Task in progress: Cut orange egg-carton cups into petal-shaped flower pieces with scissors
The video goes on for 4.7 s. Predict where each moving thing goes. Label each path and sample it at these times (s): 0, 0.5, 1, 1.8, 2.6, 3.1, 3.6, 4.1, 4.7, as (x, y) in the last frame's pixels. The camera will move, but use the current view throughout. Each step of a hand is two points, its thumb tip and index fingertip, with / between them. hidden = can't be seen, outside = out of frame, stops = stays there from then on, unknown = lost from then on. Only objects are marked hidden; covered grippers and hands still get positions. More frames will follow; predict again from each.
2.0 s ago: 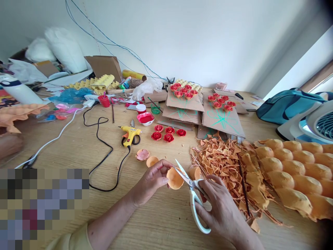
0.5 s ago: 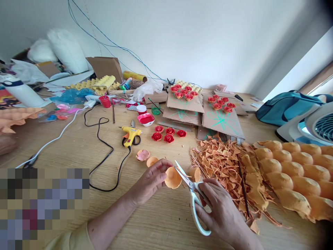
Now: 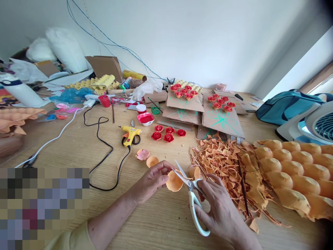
orange egg-carton cup: (174, 181) (171, 179) (175, 177) (174, 176) (174, 177) (173, 173) stops
left hand: (169, 178)/(174, 173) (166, 171)/(173, 171) (174, 189)/(175, 170) (170, 183)/(176, 169) (169, 178)/(176, 171) (168, 176)/(173, 167) (166, 171)/(174, 168) (170, 179)/(174, 167) (167, 173)/(174, 165)

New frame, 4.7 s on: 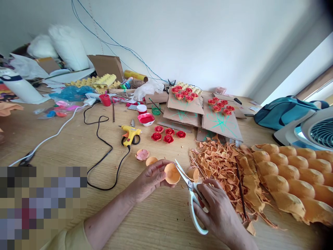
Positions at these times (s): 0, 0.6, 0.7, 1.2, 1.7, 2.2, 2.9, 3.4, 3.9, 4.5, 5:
white-handled scissors: (191, 188) (191, 188) (191, 188) (188, 191) (185, 192) (181, 191) (184, 191) (185, 192) (190, 184) (189, 179) (185, 185)
orange egg-carton cup: (172, 174) (173, 177) (173, 177) (166, 178) (163, 180) (161, 182) (162, 185) (163, 183) (164, 170) (162, 170) (159, 171)
left hand: (167, 174)/(174, 166) (168, 175)/(174, 170) (167, 174)/(174, 169) (160, 170)/(167, 170) (159, 170)/(166, 173) (158, 170)/(166, 174) (160, 171)/(169, 177) (161, 168)/(168, 178) (157, 163)/(169, 163) (157, 173)/(166, 163) (152, 168)/(164, 167)
right hand: (192, 200)/(202, 207) (191, 200)/(201, 205) (191, 201)/(202, 206) (189, 203)/(196, 208) (187, 203)/(195, 210) (182, 203)/(191, 205) (187, 203)/(195, 209) (189, 200)/(197, 209) (191, 191)/(195, 195) (188, 184)/(192, 187) (184, 195)/(187, 192)

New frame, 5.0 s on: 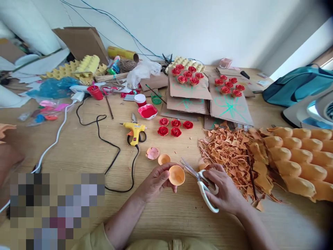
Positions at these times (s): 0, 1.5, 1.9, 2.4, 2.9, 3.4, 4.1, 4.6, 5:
white-handled scissors: (201, 180) (216, 173) (220, 171) (225, 166) (245, 166) (262, 175) (186, 157) (181, 144) (199, 139)
orange egg-carton cup: (176, 175) (171, 166) (175, 172) (176, 174) (176, 176) (176, 177) (176, 177) (177, 162) (179, 154)
orange egg-carton cup: (203, 167) (203, 167) (203, 167) (203, 167) (211, 173) (208, 170) (153, 150) stops
left hand: (170, 174)/(180, 169) (175, 173)/(174, 159) (178, 181)/(177, 164) (187, 177)/(190, 174) (209, 180)/(209, 180) (205, 182)/(212, 168) (158, 158)/(146, 147) (154, 158)/(144, 147) (155, 159)/(146, 148)
right hand: (201, 189)/(204, 186) (214, 181)/(219, 182) (217, 178)/(223, 181) (222, 177)/(229, 182) (237, 177)/(240, 177) (251, 183)/(246, 180) (187, 172)/(189, 170) (181, 156)/(184, 153) (196, 152)/(200, 153)

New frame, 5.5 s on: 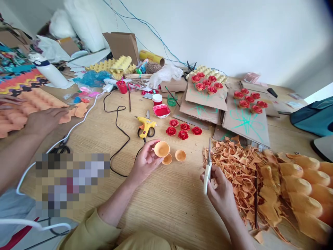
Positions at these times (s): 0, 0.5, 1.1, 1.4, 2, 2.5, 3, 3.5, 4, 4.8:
white-handled scissors: (209, 166) (199, 183) (199, 183) (198, 183) (218, 178) (205, 177) (205, 178) (202, 179) (203, 178) (206, 180)
orange egg-carton cup: (162, 149) (180, 165) (182, 170) (181, 167) (192, 184) (189, 192) (190, 198) stops
left hand: (163, 158)/(160, 142) (185, 176)/(179, 158) (176, 169)/(186, 163) (178, 171)/(185, 161) (189, 184)/(194, 177) (190, 188)/(192, 186) (187, 189)/(186, 192) (187, 190)/(188, 194) (184, 186)/(184, 191) (185, 186)/(187, 190)
right hand: (203, 176)/(205, 176) (197, 198)/(203, 202) (196, 197)/(200, 199) (196, 196)/(200, 199) (202, 189)/(204, 179) (195, 193)/(197, 183) (193, 198)/(196, 185) (191, 199)/(195, 186) (191, 200)/(195, 187) (193, 201)/(196, 187)

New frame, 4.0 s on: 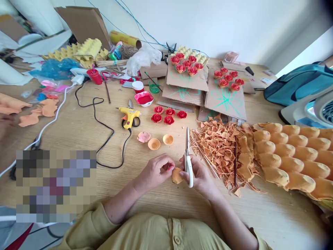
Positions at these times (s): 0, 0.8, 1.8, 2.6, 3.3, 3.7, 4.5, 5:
white-handled scissors: (188, 155) (190, 156) (188, 155) (186, 156) (197, 152) (195, 153) stops
orange egg-carton cup: (177, 176) (176, 175) (174, 174) (174, 177) (179, 167) (177, 167) (176, 161) (175, 163)
left hand: (171, 166)/(172, 170) (172, 165)/(174, 168) (171, 161)/(171, 164) (173, 167)/(173, 172) (172, 160)/(177, 163) (173, 163)/(172, 165) (171, 158)/(171, 160) (176, 165)/(173, 157)
right hand: (178, 175)/(181, 164) (179, 176)/(182, 164) (178, 175)/(182, 163) (177, 176)/(181, 164) (187, 164)/(188, 156) (185, 164)/(187, 157) (183, 168)/(185, 158) (182, 167)/(186, 159)

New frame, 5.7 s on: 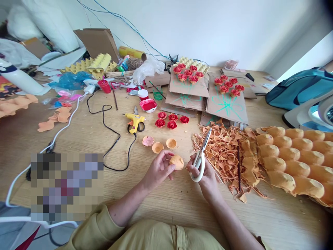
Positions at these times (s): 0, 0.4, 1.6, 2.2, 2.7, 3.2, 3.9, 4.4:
white-handled scissors: (201, 154) (191, 163) (181, 172) stops
orange egg-carton cup: (176, 162) (169, 156) (165, 151) (167, 154) (170, 158) stops
left hand: (177, 165)/(174, 158) (166, 155)/(168, 151) (159, 148)/(167, 147) (163, 153)/(167, 149) (167, 159)/(170, 151) (167, 161)/(170, 152) (169, 163)/(171, 151) (169, 164)/(171, 151)
right hand: (190, 165)/(191, 160) (188, 172)/(187, 173) (179, 181)/(187, 184) (181, 179)/(187, 180) (181, 181)/(186, 179) (181, 183)/(188, 184) (183, 180)/(189, 182) (183, 181)/(191, 185)

